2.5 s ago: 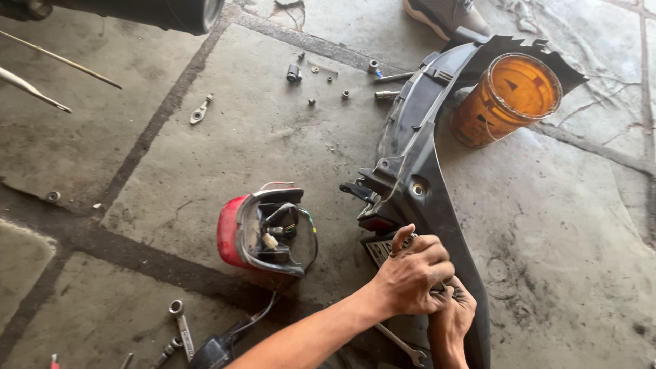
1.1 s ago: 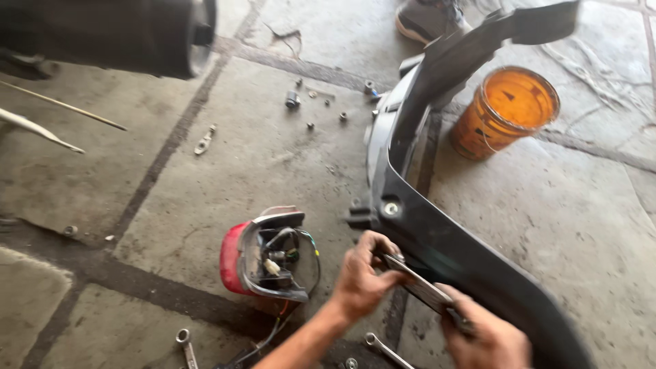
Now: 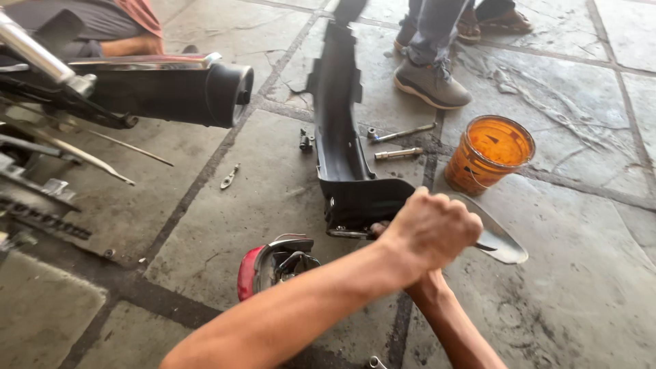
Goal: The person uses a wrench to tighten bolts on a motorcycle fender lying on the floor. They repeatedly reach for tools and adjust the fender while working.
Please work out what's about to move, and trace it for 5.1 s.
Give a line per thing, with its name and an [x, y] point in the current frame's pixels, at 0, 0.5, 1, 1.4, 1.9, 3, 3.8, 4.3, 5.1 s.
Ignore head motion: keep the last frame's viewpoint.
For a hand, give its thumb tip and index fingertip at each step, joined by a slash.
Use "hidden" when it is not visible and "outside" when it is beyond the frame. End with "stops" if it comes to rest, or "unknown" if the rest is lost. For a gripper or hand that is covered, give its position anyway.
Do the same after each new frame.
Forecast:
black plastic motorcycle fender: [359, 195] [346, 176] [353, 153] [338, 169] [329, 146] [378, 139] [383, 143] [309, 176] [332, 221]
slim silver ring wrench: hidden hidden hidden [465, 205] [446, 178] [457, 181] [457, 192] [443, 211] [474, 358]
left hand: [458, 225]/[445, 235] [448, 192]/[438, 190] [495, 132]/[464, 148] [542, 123]/[516, 124] [519, 93]/[509, 91] [478, 43]/[495, 4] [465, 37]/[459, 4] [529, 107]/[558, 93] [479, 238]/[467, 223]
right hand: [376, 243]/[390, 215] [385, 219]/[390, 202] [383, 199]/[390, 191] [385, 201]/[398, 193] [364, 191]/[372, 185] [383, 190]/[375, 185] [383, 199]/[377, 194] [397, 217]/[389, 214] outside/[428, 357]

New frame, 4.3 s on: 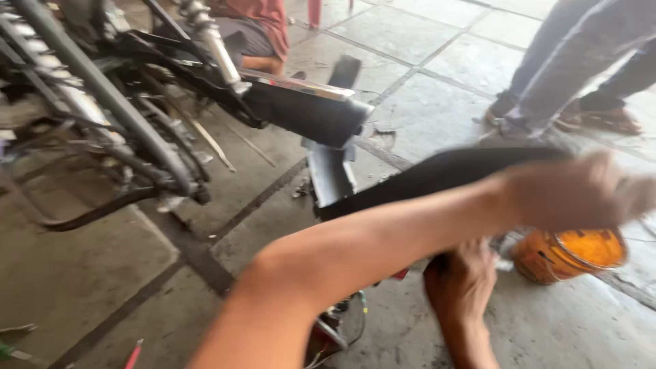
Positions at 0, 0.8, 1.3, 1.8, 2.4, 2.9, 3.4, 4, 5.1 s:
black plastic motorcycle fender: [374, 195] [381, 245] [387, 243] [404, 234] [446, 283] stops
slim silver ring wrench: [502, 263] outside outside outside outside hidden hidden hidden outside
left hand: [640, 184]/outside [539, 308]/[529, 288] [503, 293]/[528, 276] [500, 292]/[514, 282] [455, 340]/[460, 310] outside outside outside [171, 361]/[175, 356]
right hand: [451, 256]/[443, 250] outside outside outside outside outside outside/[304, 350] outside/[257, 358] outside/[396, 350]

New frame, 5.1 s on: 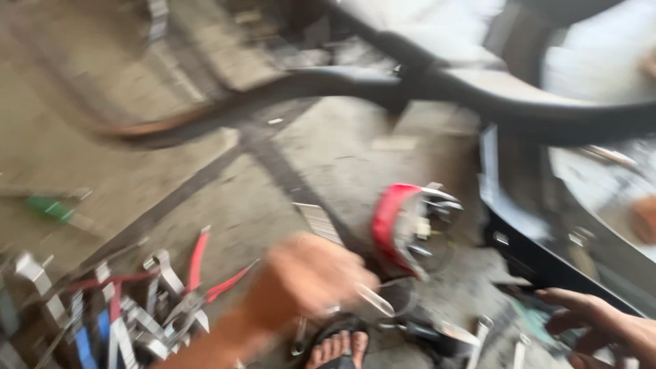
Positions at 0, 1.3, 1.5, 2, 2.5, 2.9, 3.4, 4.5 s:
black plastic motorcycle fender: [543, 220] [521, 195] [515, 186] [511, 161] [518, 159] [528, 163] [534, 162] [563, 170]
silver offset ring wrench: [361, 291] outside [645, 358] outside outside outside outside hidden
left hand: [347, 284]/[355, 281] outside outside outside outside outside outside outside
right hand: [553, 349]/[538, 291] outside [611, 367]/[612, 333] outside outside outside outside outside

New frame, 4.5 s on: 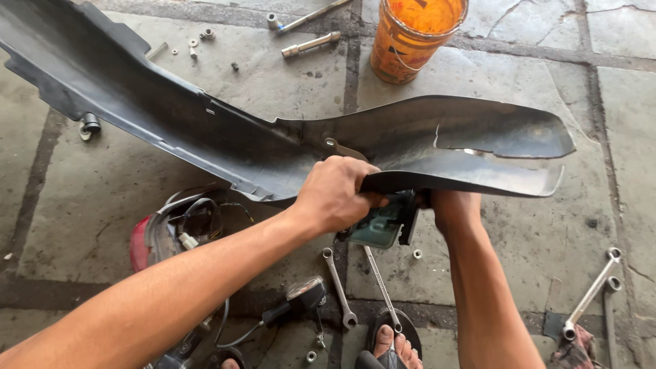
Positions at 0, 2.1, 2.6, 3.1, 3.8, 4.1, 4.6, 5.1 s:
black plastic motorcycle fender: [292, 159] hidden hidden hidden [216, 216] [216, 216] [262, 182] [253, 190]
flat steel ring wrench: hidden outside outside outside [357, 314] [390, 273] [405, 217] hidden
left hand: [382, 195]/[388, 181] outside outside outside [290, 330]/[298, 330] [299, 242]/[285, 189] [327, 238]/[311, 225] [326, 235]/[312, 224]

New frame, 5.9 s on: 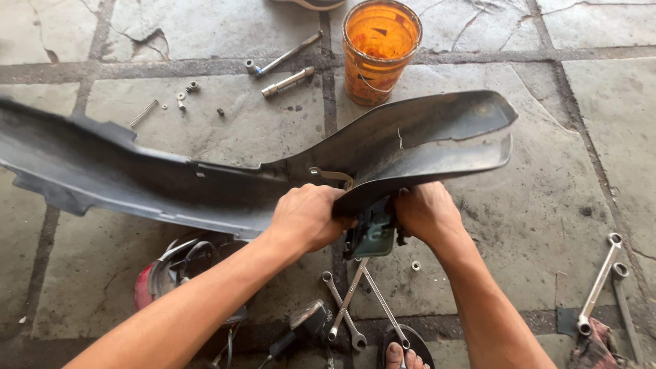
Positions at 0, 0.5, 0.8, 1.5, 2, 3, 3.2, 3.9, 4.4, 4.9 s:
black plastic motorcycle fender: [272, 195] [275, 193] [275, 193] [283, 191] [286, 192] [285, 193] [289, 190] [288, 185] [290, 180] [291, 179]
left hand: [349, 225]/[347, 204] [353, 222]/[346, 201] [353, 219]/[348, 202] [460, 170]/[446, 143] [463, 109]/[450, 95] [466, 129]/[443, 116] [467, 124]/[456, 112] [463, 132]/[449, 122] [465, 133]/[452, 119] [475, 140]/[456, 120]
right hand: [400, 191]/[394, 197] [400, 189]/[404, 189] [406, 181]/[396, 177] [386, 181]/[389, 175] [392, 238]/[396, 218] [363, 258]/[370, 267] [422, 216]/[419, 218] [380, 193]/[384, 199] [411, 192]/[416, 182] [412, 159]/[410, 161]

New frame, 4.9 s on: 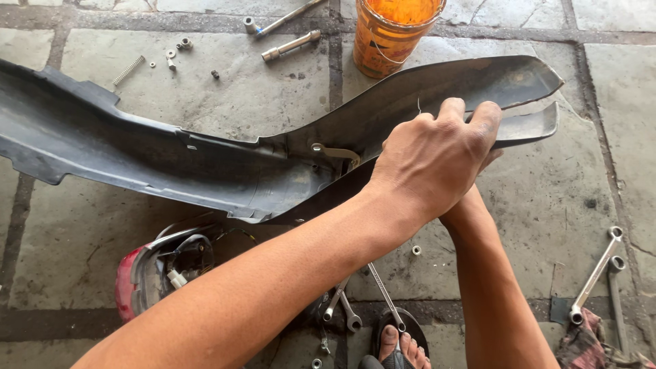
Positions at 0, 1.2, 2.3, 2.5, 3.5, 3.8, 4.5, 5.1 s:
left hand: [493, 137]/[472, 114] [488, 139]/[470, 114] [481, 132]/[466, 115] [485, 136]/[466, 113] [493, 132]/[468, 106] [487, 127]/[466, 107] [476, 122]/[457, 110] [481, 124]/[464, 108]
right hand: [415, 152]/[412, 154] [398, 167]/[400, 156] [414, 143]/[402, 139] [429, 140]/[412, 133] [407, 167]/[406, 181] [406, 150]/[399, 157] [394, 162]/[384, 159] [410, 192]/[410, 206]

